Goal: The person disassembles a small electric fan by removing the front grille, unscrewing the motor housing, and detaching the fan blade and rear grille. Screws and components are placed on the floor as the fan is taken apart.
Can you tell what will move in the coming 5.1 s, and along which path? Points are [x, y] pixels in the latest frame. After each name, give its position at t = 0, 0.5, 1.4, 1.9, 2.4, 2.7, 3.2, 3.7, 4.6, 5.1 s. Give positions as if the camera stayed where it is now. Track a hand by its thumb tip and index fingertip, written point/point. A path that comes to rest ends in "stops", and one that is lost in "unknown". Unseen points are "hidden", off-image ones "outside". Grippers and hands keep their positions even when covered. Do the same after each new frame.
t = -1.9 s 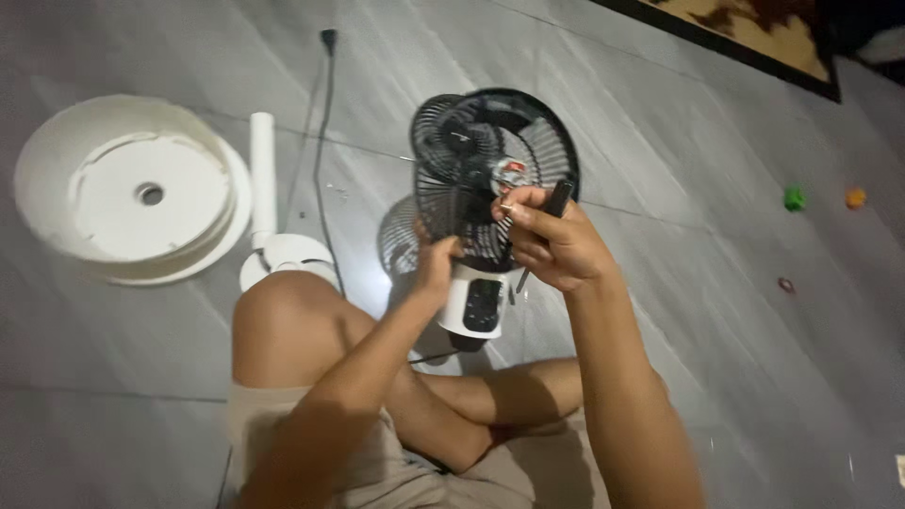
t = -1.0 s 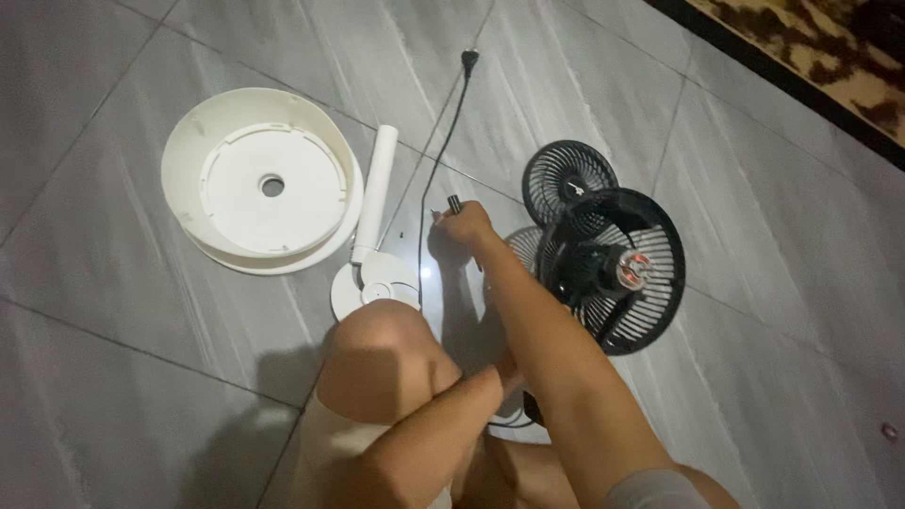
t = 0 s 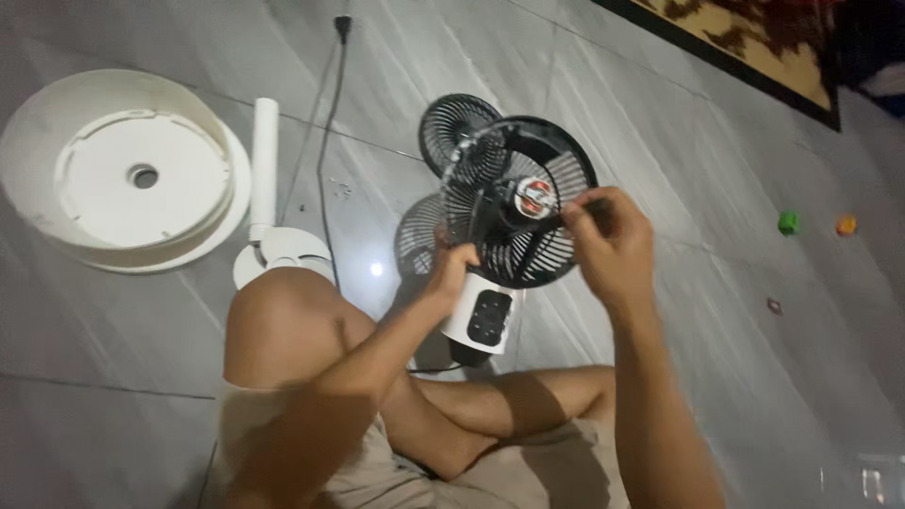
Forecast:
fan body with black rear grille and motor: [512, 222] [529, 222] stops
black-handled screwdriver: [594, 212] [562, 253] [550, 251] [552, 247] [539, 245] hidden hidden hidden hidden hidden
left hand: [475, 258]/[472, 240] [482, 258]/[483, 263] [488, 262]/[491, 266] [491, 265]/[493, 269] [488, 262]/[494, 257] [492, 266]/[498, 260] [489, 263]/[492, 248] [493, 265]/[484, 229] [507, 264]/[489, 227] [511, 262]/[501, 233]
right hand: [568, 205]/[569, 204] [548, 253]/[562, 237] [540, 254]/[552, 240] [540, 246]/[554, 240] [534, 250]/[538, 237] [530, 234]/[549, 246] [520, 246]/[543, 242] [521, 252]/[533, 234] [528, 255]/[533, 238] [529, 244]/[541, 245]

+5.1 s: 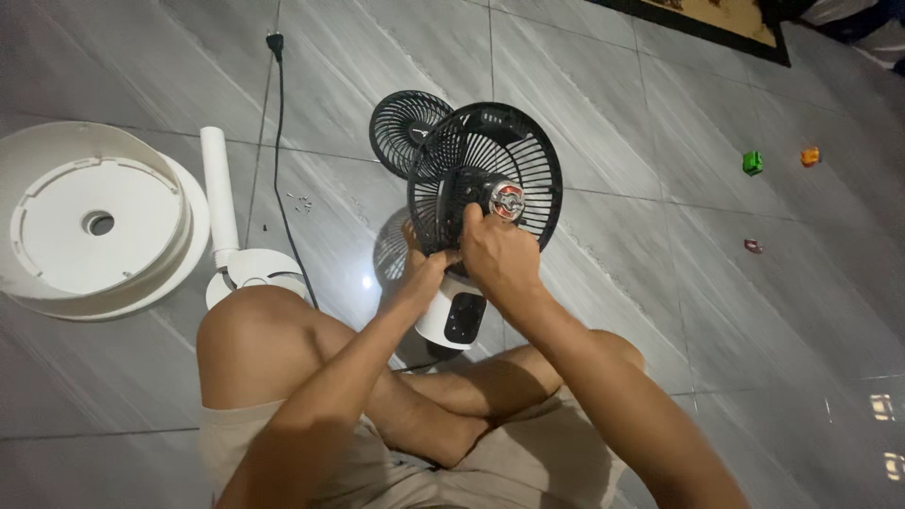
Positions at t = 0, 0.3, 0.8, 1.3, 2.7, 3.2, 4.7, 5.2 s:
left hand: [461, 249]/[448, 222] [452, 251]/[432, 218] [451, 250]/[429, 213] [449, 250]/[429, 219] [446, 247]/[434, 219] [444, 247]/[422, 214] [445, 256]/[448, 236] [447, 253]/[432, 223]
right hand: [468, 228]/[480, 228] [471, 239]/[466, 226] [470, 237]/[464, 223] [468, 237]/[474, 235] [473, 239]/[470, 230] [477, 240]/[472, 231] [466, 262]/[466, 246] [454, 270]/[463, 251]

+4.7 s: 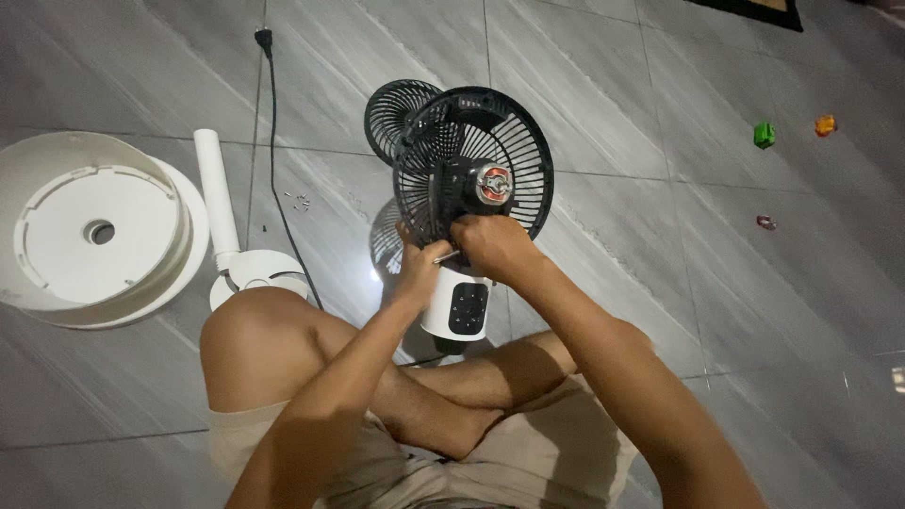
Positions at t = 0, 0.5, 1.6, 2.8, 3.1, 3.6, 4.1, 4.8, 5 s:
fan body with black rear grille and motor: [471, 197] [471, 202] [441, 198] [467, 206] [466, 204] [473, 203] [473, 203] [478, 206] [483, 210]
black-handled screwdriver: [457, 253] [455, 255] [480, 267] hidden hidden hidden hidden hidden hidden
left hand: [446, 251]/[448, 231] [448, 247]/[431, 218] [425, 241]/[419, 229] [440, 251]/[435, 234] [442, 250]/[438, 241] [448, 251]/[446, 239] [446, 252]/[444, 238] [451, 252]/[452, 241] [455, 255]/[453, 243]
right hand: [467, 256]/[466, 240] [455, 264]/[463, 245] [473, 275]/[481, 274] [455, 245]/[454, 239] [453, 237]/[456, 235] [459, 240]/[462, 237] [461, 241]/[464, 236] [462, 241]/[466, 239] [463, 242]/[469, 243]

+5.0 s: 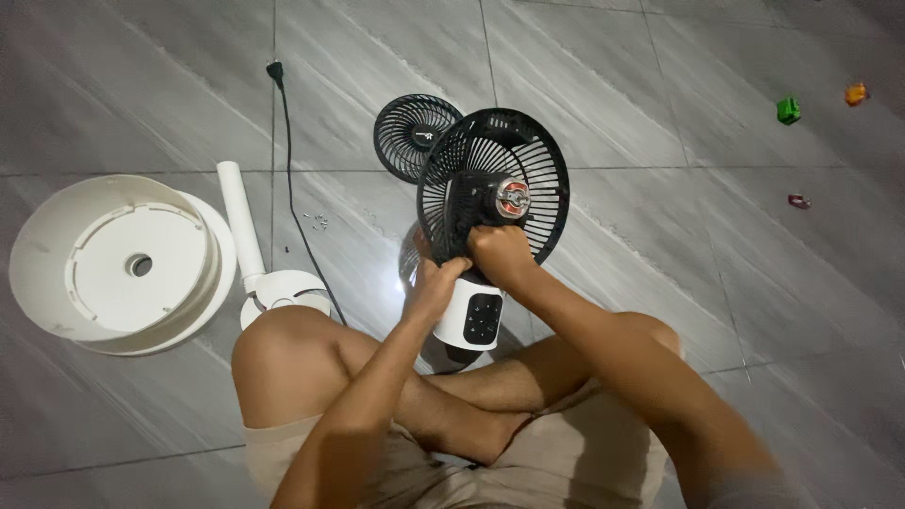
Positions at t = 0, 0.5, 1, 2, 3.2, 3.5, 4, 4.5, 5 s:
fan body with black rear grille and motor: [489, 213] [475, 205] [468, 206] [462, 198] [478, 200] [484, 204] [479, 198] [430, 175] [462, 190]
black-handled screwdriver: hidden hidden [523, 271] hidden hidden hidden hidden [501, 274] [497, 278]
left hand: [465, 260]/[463, 249] [454, 254]/[444, 239] [455, 254]/[443, 235] [460, 274]/[436, 239] [465, 248]/[465, 234] [467, 254]/[473, 245] [461, 262]/[468, 264] [425, 243]/[444, 244] [434, 256]/[457, 256]
right hand: [474, 247]/[480, 247] [477, 240]/[481, 240] [496, 210]/[486, 208] [324, 228]/[324, 226] [458, 306]/[499, 261] [459, 310]/[502, 262] [455, 301]/[498, 258] [496, 285]/[506, 279] [489, 281]/[498, 276]

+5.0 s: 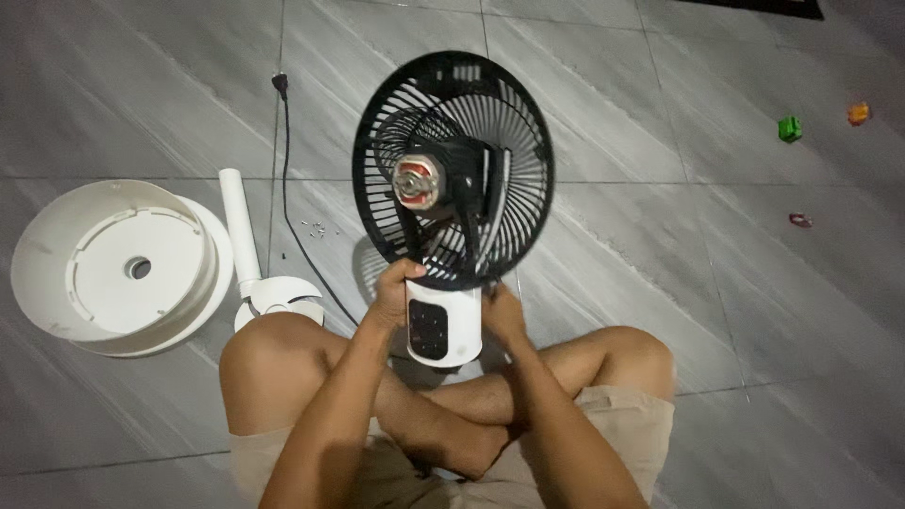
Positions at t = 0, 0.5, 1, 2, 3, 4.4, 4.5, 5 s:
fan body with black rear grille and motor: [448, 201] [478, 235] [478, 229] [480, 238] [478, 238] [491, 238] stops
black-handled screwdriver: [491, 290] [691, 276] [591, 282] [564, 281] [554, 277] [571, 251] stops
small silver screw: hidden [495, 232] [495, 232] [482, 243] [474, 239] [503, 232] stops
left hand: [419, 267]/[444, 267] [426, 286]/[453, 273] [428, 278]/[446, 273] [419, 280]/[449, 271] [420, 280]/[453, 269] [439, 288]/[463, 279] [437, 287]/[464, 279] [437, 286]/[457, 290]
right hand: [483, 293]/[492, 288] [685, 289]/[682, 259] [593, 305]/[605, 280] [577, 305]/[579, 276] [561, 297]/[567, 271] [568, 254]/[589, 269] [567, 263]/[584, 257] [571, 254]/[593, 268]

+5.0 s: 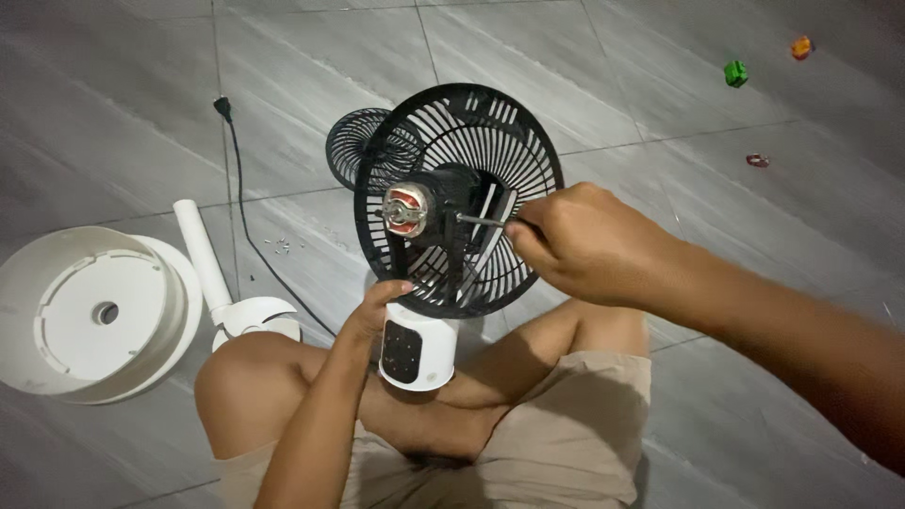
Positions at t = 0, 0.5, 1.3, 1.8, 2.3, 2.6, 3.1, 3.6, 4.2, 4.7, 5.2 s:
fan body with black rear grille and motor: [448, 228] [441, 224] [445, 223] [444, 223] [445, 223] [444, 221] [440, 221] [442, 218] [433, 213] [442, 213] [454, 212]
black-handled screwdriver: [512, 225] [504, 220] [507, 214] [507, 214] [509, 214] [502, 212] [497, 214] [504, 209] [526, 194] [549, 232] [423, 251]
left hand: [405, 287]/[428, 287] [405, 284]/[428, 281] [407, 284]/[428, 279] [407, 283]/[429, 278] [411, 285]/[432, 279] [409, 284]/[431, 277] [407, 285]/[431, 278] [408, 283]/[432, 281] [406, 283]/[430, 278] [413, 283]/[436, 282] [426, 280]/[436, 265]
right hand: [514, 233]/[539, 244] [514, 244]/[515, 212] [506, 228]/[542, 222] [512, 228]/[534, 214] [524, 226]/[536, 215] [532, 223]/[523, 212] [528, 214]/[523, 214] [519, 224]/[533, 222] [516, 217]/[530, 202] [523, 238]/[524, 230] [416, 257]/[404, 233]

